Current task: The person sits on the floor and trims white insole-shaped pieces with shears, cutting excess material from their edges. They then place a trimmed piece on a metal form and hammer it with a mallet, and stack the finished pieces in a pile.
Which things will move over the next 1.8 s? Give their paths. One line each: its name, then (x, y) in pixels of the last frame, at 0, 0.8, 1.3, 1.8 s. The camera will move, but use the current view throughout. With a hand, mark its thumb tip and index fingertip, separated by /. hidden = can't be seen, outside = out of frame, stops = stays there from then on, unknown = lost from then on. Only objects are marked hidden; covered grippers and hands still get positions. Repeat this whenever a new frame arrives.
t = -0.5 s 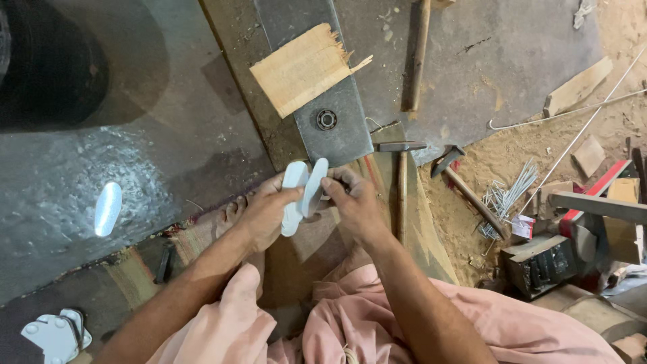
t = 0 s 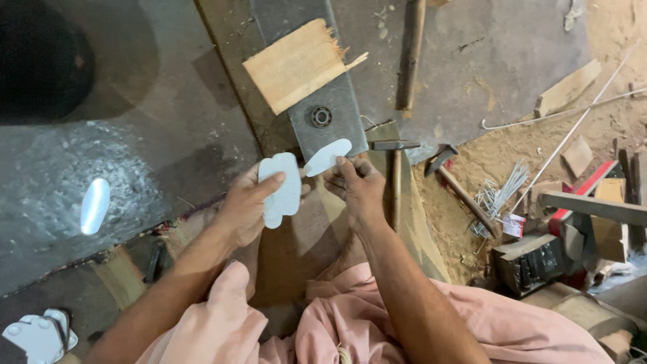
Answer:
stack of white oval pieces: (280, 188) (267, 189) (273, 188) (269, 192)
white oval piece: hidden (320, 182) (327, 159) (331, 161)
left hand: (282, 174)/(292, 165) (275, 180)/(274, 168) stops

